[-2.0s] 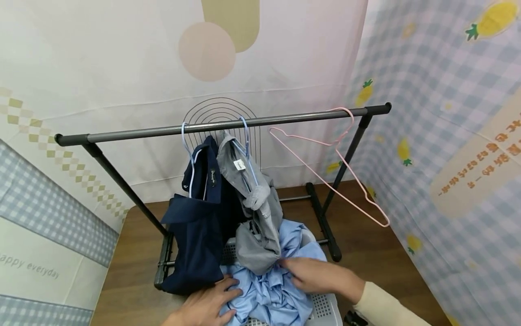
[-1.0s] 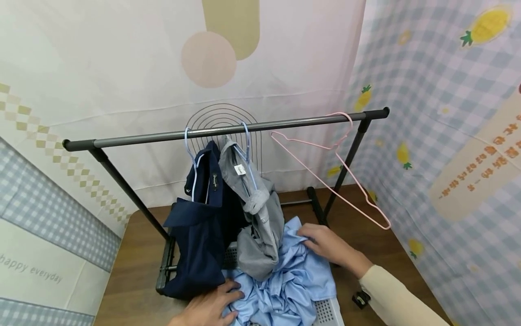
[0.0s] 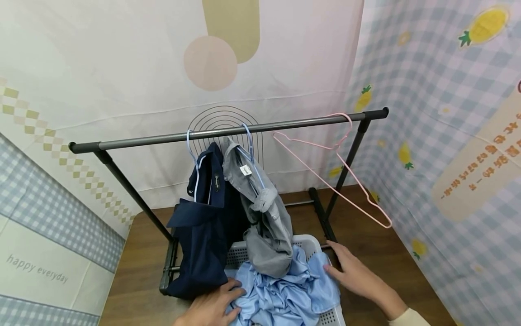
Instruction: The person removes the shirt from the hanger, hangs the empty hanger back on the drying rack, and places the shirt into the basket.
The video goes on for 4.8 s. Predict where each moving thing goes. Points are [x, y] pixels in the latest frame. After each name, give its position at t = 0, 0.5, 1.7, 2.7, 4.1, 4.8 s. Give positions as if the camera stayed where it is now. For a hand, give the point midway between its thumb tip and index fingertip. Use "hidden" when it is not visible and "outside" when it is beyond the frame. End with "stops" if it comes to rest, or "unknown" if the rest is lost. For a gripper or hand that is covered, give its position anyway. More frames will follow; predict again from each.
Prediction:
light blue shirt: [283, 294] [283, 293] [272, 295] [266, 294] stops
gray shirt: [265, 213] [265, 213] [265, 213] [265, 213] [274, 210] [286, 205]
blue wire hanger: [253, 163] [253, 163] [253, 163] [253, 163] [258, 162] [275, 157]
left hand: [247, 303] [247, 302] [247, 300] [249, 262] [241, 164] [259, 159]
right hand: [325, 255] [322, 261] [297, 280] [305, 219] [288, 194] [311, 189]

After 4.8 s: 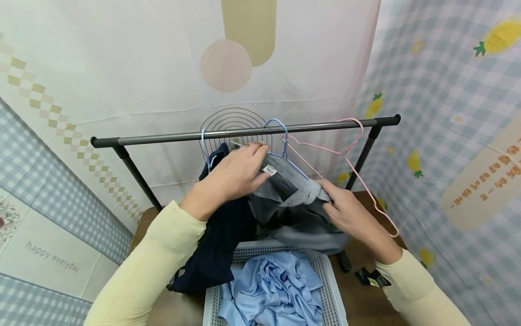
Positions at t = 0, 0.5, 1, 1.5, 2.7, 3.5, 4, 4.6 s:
gray shirt: [295, 206] [300, 208] [306, 208] [304, 210] [300, 202] [301, 203] stops
blue wire hanger: [285, 159] [290, 168] [292, 166] [288, 171] [277, 158] [263, 155] [257, 154] [259, 155]
left hand: [270, 160] [265, 161] [279, 162] [299, 169] [288, 149] [271, 146] [265, 142] [267, 142]
right hand: [320, 192] [331, 197] [334, 194] [331, 198] [322, 181] [358, 181] [367, 184] [362, 195]

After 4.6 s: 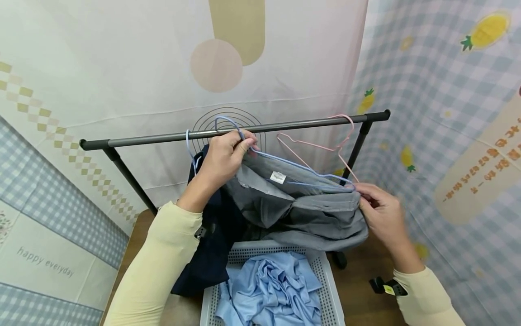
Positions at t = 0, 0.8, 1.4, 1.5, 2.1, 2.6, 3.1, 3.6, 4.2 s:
gray shirt: [295, 205] [292, 209] [292, 212] [292, 212] [295, 213] [294, 213] [292, 215] [290, 215] [283, 215]
blue wire hanger: [251, 154] [273, 162] [285, 165] [287, 165] [295, 170] [306, 173] [324, 177] [335, 178] [369, 179]
left hand: [258, 141] [280, 148] [292, 153] [295, 154] [304, 159] [300, 163] [272, 167] [259, 167] [244, 168]
right hand: [354, 192] [350, 202] [337, 186] [331, 185] [322, 192] [334, 202] [348, 202] [360, 204] [402, 208]

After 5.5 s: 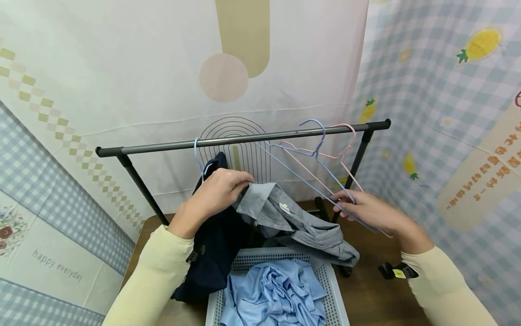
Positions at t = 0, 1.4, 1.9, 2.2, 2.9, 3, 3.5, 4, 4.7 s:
gray shirt: [289, 222] [291, 218] [289, 215] [287, 213] [296, 205] [296, 203] [295, 200] [280, 235] [278, 260]
blue wire hanger: [313, 164] [300, 169] stops
left hand: [254, 183] [258, 178] [261, 173] [260, 169] [262, 158] [265, 158] [280, 178] [277, 247] [278, 300]
right hand: [336, 200] [339, 238] [332, 241] [327, 239] [340, 196] [338, 190] [316, 179] [293, 243] [293, 293]

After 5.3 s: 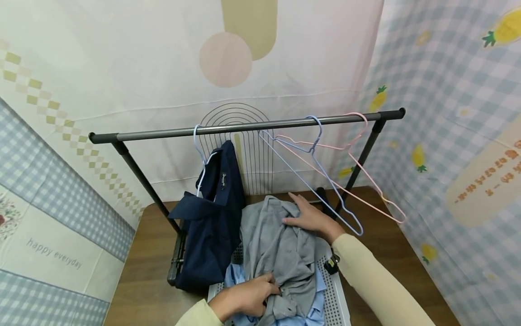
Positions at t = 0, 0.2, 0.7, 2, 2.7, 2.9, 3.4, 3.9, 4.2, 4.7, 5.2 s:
gray shirt: [280, 254] [280, 254] [281, 255] [283, 262] [289, 265] [289, 266] [289, 266] [289, 269] [292, 274] [289, 276] [287, 275]
left hand: [277, 302] [276, 306] [275, 302] [273, 308] [260, 299] [258, 304] [262, 306] [268, 296] [273, 282] [283, 295] [278, 296]
right hand: [287, 206] [282, 213] [286, 219] [299, 281] [308, 238] [299, 218] [288, 224] [299, 240] [311, 271] [302, 308] [301, 292]

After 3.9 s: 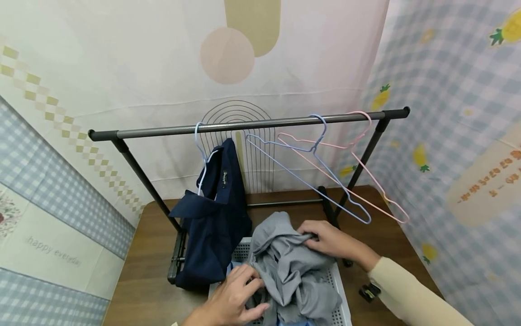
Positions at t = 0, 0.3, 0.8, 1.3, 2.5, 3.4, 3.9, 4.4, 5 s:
gray shirt: [291, 269] [293, 274] [290, 275] [288, 274] [292, 279] [286, 280] stops
left hand: [269, 295] [274, 281] [284, 295] [279, 295] [278, 288] [275, 280] [282, 283] [239, 241] [193, 205]
right hand: [301, 240] [312, 270] [302, 308] [302, 291] [292, 249] [296, 279] [296, 263] [273, 232] [265, 219]

